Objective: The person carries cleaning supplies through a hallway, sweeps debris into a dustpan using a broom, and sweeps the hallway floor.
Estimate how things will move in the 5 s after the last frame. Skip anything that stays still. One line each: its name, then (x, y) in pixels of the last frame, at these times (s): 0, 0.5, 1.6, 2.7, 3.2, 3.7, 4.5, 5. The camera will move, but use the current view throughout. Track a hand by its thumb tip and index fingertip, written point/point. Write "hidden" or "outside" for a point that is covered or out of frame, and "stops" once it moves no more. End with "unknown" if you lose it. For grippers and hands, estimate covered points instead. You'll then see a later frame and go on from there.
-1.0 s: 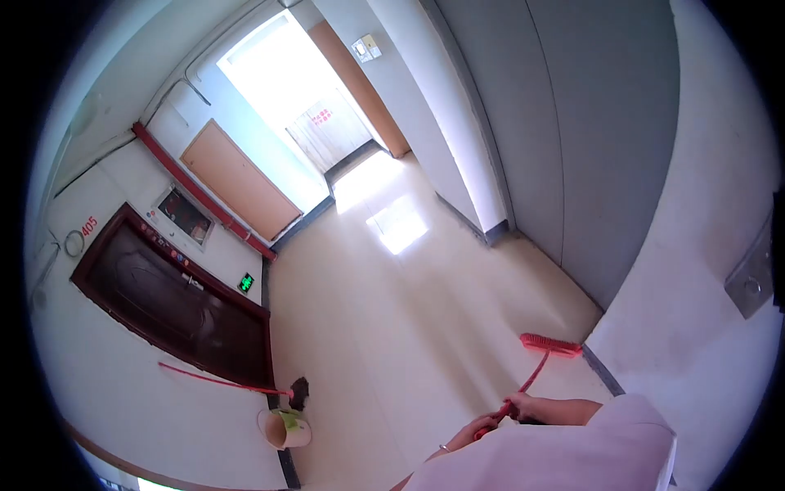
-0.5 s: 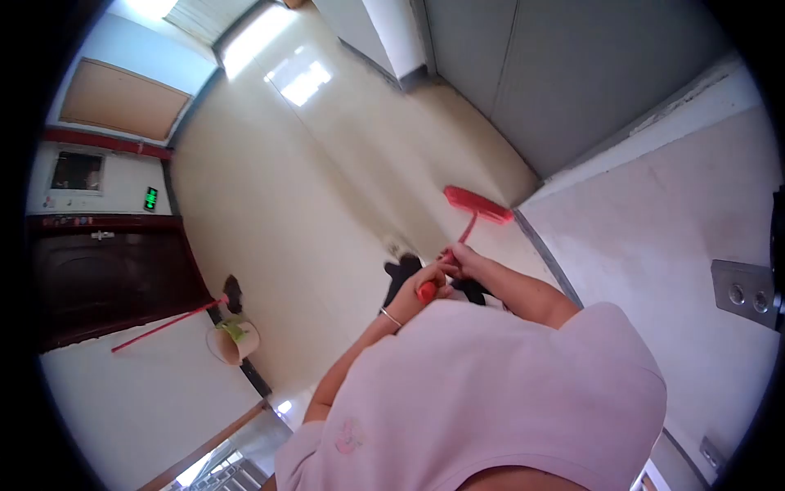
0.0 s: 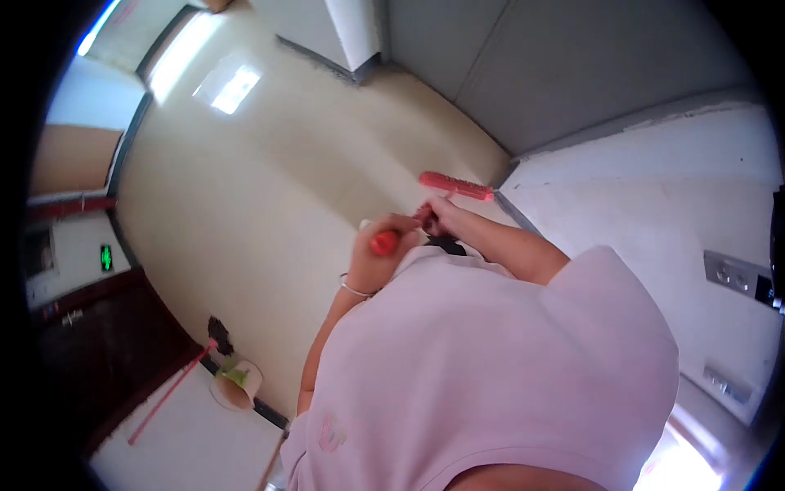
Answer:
red broom: (444, 199) (403, 132) (321, 52) (241, 165) (247, 213) (210, 126) (189, 103) (210, 105)
left hand: (415, 237)/(408, 231) (331, 149)/(333, 149) (264, 61)/(265, 61) (208, 225)/(205, 225) (221, 267)/(218, 269) (175, 170)/(171, 172) (139, 119)/(139, 121) (184, 125)/(182, 126)
right hand: (421, 208)/(424, 210) (390, 150)/(388, 151) (319, 87)/(318, 90) (261, 195)/(265, 198) (272, 242)/(275, 245) (227, 155)/(230, 158) (193, 139)/(194, 141) (223, 132)/(226, 136)

